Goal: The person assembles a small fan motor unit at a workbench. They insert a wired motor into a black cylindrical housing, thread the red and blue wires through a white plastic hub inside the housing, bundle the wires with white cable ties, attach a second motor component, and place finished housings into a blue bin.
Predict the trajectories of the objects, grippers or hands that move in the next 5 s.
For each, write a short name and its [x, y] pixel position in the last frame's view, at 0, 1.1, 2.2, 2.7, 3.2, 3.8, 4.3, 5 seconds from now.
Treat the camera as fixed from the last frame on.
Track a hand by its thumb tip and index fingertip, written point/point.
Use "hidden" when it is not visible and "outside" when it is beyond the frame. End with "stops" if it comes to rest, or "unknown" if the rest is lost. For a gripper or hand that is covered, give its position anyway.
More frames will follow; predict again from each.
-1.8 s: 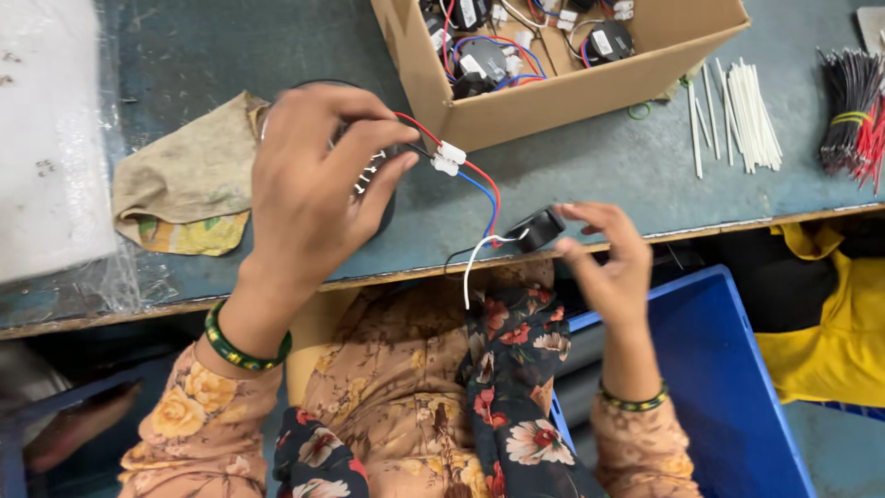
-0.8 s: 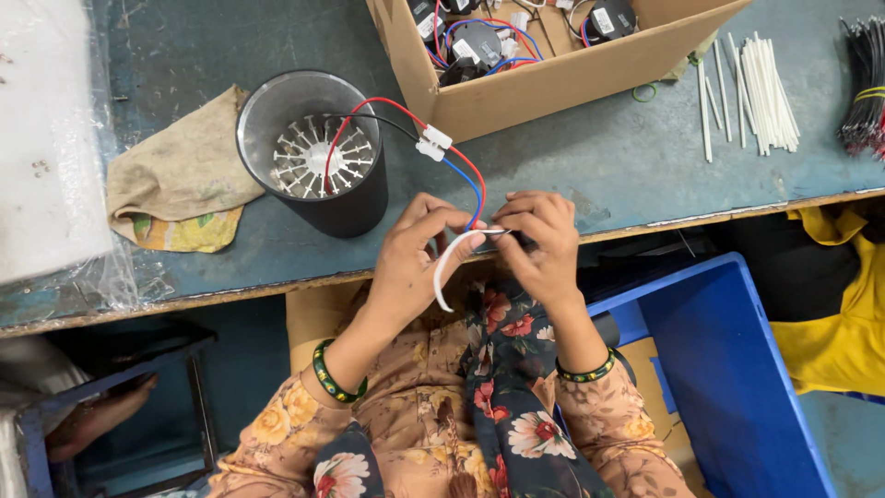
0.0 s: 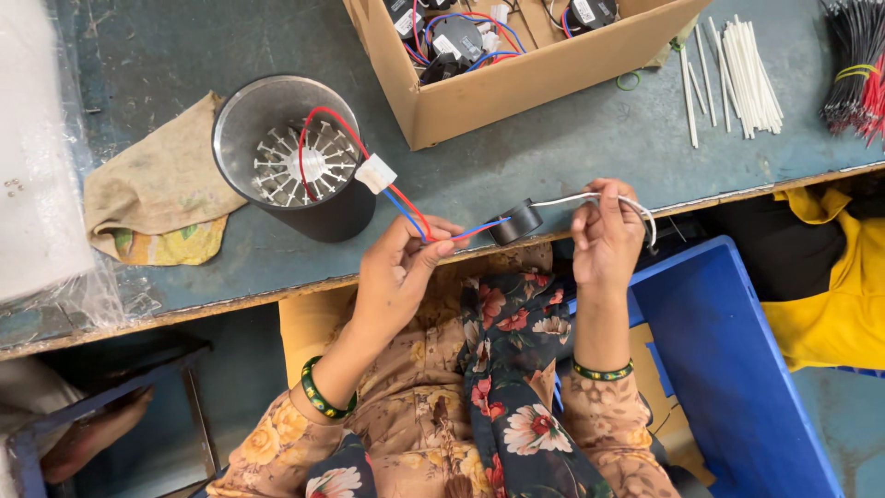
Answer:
black cylindrical housing: [299, 159] [299, 159] [299, 159] [299, 159] [299, 159] [299, 159] [299, 159] [285, 178]
round black motor with wires: [516, 223] [482, 265] [262, 445] outside outside outside [178, 465] outside
left hand: [444, 243]/[444, 236] [469, 318]/[463, 235] [247, 470]/[249, 400] outside outside outside/[194, 417] outside/[188, 384] outside
right hand: [618, 188]/[601, 188] [489, 296]/[492, 217] outside/[221, 497] outside outside/[141, 473] [153, 444]/[179, 380] [149, 354]/[181, 296] [10, 294]/outside

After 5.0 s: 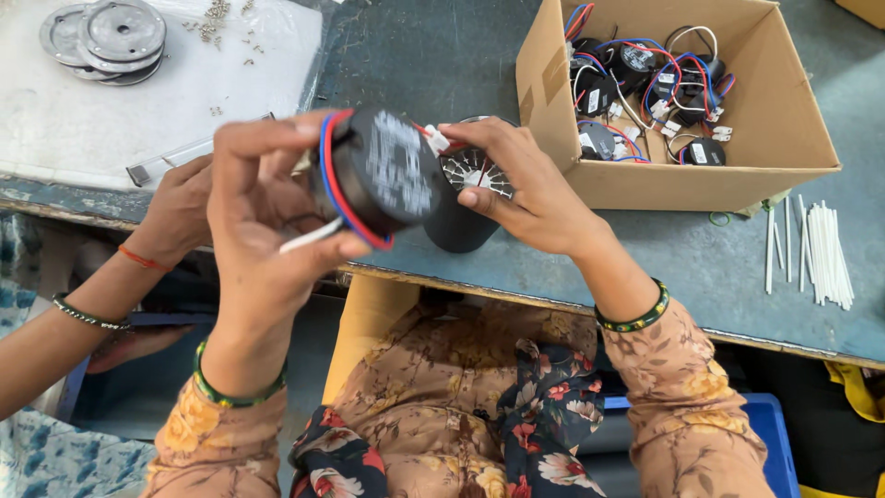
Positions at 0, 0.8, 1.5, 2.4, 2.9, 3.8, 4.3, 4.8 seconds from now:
black cylindrical housing: [467, 201] [466, 202] [479, 199] [478, 199] [478, 199] [478, 199] [478, 199] [475, 177]
round black motor with wires: [387, 172] [512, 61] [498, 148] [504, 158] [495, 161] [496, 177] [534, 188] [485, 173]
left hand: [364, 252]/[301, 146] [489, 106]/[522, 73] [506, 151]/[512, 125] [512, 167]/[513, 152] [506, 176]/[515, 153] [469, 193]/[516, 163] [508, 212]/[551, 166] [478, 252]/[420, 142]
right hand: [455, 200]/[445, 126] [482, 158]/[499, 152] [526, 172]/[539, 168] [540, 163]/[550, 153] [538, 164]/[546, 157] [573, 173]/[579, 166] [630, 243]/[614, 237] outside

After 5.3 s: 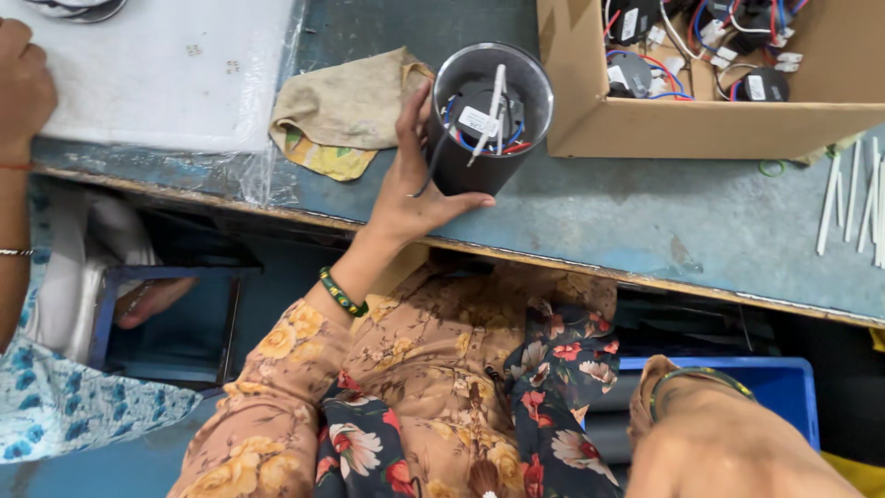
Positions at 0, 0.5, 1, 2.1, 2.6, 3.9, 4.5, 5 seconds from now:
black cylindrical housing: [488, 122] [492, 106] [292, 52] hidden hidden hidden hidden hidden
round black motor with wires: [485, 119] [483, 99] hidden hidden hidden hidden hidden hidden
black cylindrical housing: hidden hidden hidden hidden hidden outside [610, 173] [581, 158]
left hand: [494, 207]/[418, 86] [494, 191]/[413, 64] [320, 68]/[228, 2] unknown
right hand: outside [554, 201]/[551, 196] [567, 202]/[566, 203] [550, 216]/[553, 218] [630, 361]/[626, 363] outside [591, 216]/[658, 238] [569, 193]/[589, 186]

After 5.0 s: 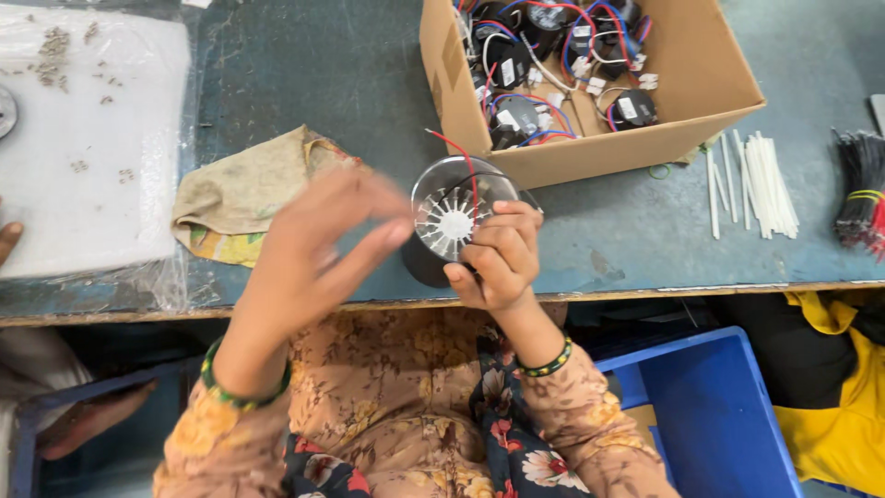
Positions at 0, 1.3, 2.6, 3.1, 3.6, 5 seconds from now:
black cylindrical housing: [458, 221] [439, 226] [458, 244] stops
thin white wire sleeve: hidden [679, 195] [681, 74] [715, 75] [683, 79] [630, 104]
thin white wire sleeve: hidden [705, 194] [691, 75] [727, 83] [697, 84] [640, 107]
left hand: [403, 254]/[402, 240] [489, 274]/[499, 222] [457, 238]/[458, 224] [511, 176]/[510, 157] [513, 185]/[507, 177] [509, 191]/[478, 138]
right hand: [441, 266]/[461, 252] [685, 232]/[690, 234] [644, 101]/[646, 100] [590, 125]/[590, 110] [573, 138]/[574, 127] [526, 168]/[533, 154]

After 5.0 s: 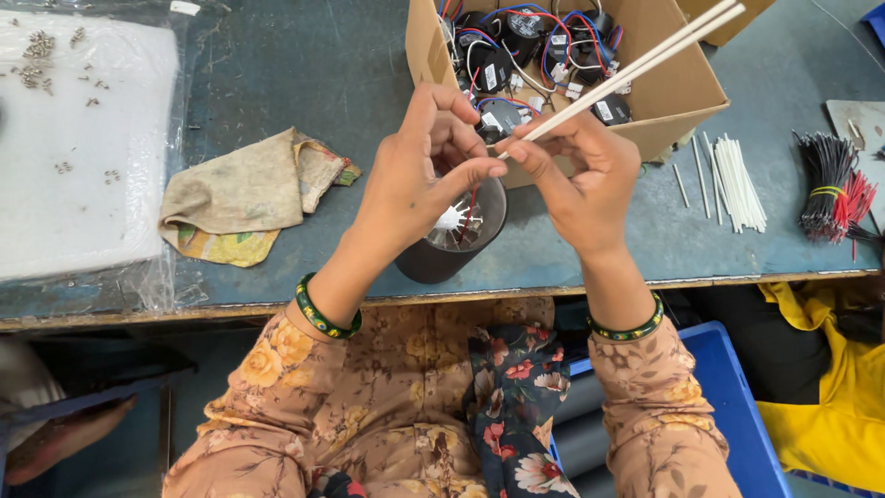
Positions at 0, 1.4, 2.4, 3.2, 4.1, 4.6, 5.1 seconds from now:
black cylindrical housing: [451, 232] [451, 232] [450, 218] [450, 218] [453, 222] [481, 226] [451, 223]
thin white wire sleeve: [617, 76] [479, 117] [486, 158] [473, 161] [459, 148] [451, 140] [451, 140]
thin white wire sleeve: [626, 79] [491, 98] [557, 183] [549, 182] [563, 208] [618, 196] [700, 163]
left hand: [501, 167]/[469, 115] [459, 159]/[455, 141] [455, 179]/[441, 167] [460, 174]/[463, 155] [481, 167]/[448, 145] [508, 204]/[493, 174] [511, 205]/[521, 186]
right hand: [518, 144]/[524, 131] [461, 171]/[473, 154] [508, 221]/[506, 220] [498, 230]/[499, 227] [507, 226]/[507, 224] [562, 211]/[554, 203] [605, 194]/[598, 178]

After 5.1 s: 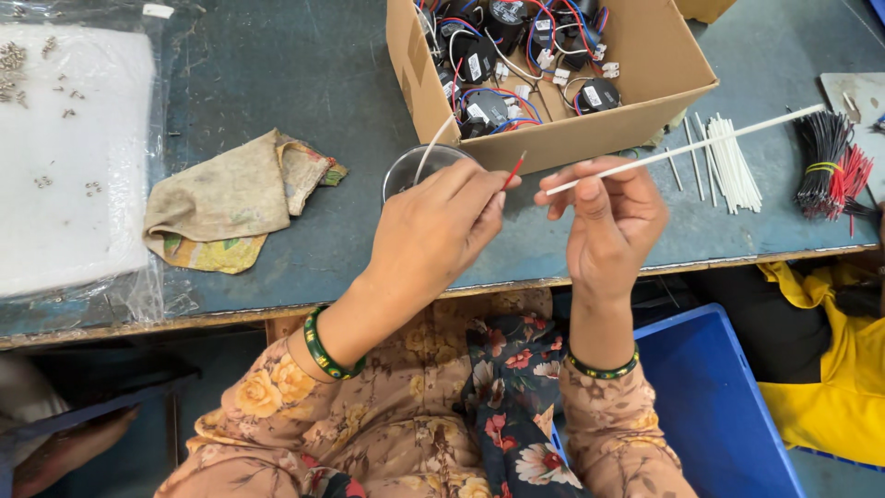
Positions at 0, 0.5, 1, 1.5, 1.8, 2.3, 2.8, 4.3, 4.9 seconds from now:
thin white wire sleeve: [684, 149] [703, 111] [698, 114] [600, 130] [513, 162] [480, 190] [476, 202] [461, 222] [451, 212]
left hand: [497, 199]/[506, 181] [488, 202]/[499, 179] [491, 201]/[497, 178] [472, 209]/[471, 150] [446, 201]/[451, 143] [469, 214]/[461, 197] [481, 227]/[457, 213] [493, 228]/[493, 214] [482, 213]/[487, 200]
right hand: [590, 184]/[584, 168] [575, 156]/[574, 149] [549, 164]/[556, 157] [500, 180]/[513, 169] [469, 204]/[469, 191] [494, 203]/[504, 175] [519, 204]/[520, 190] [543, 49]/[537, 37] [547, 54]/[544, 52]

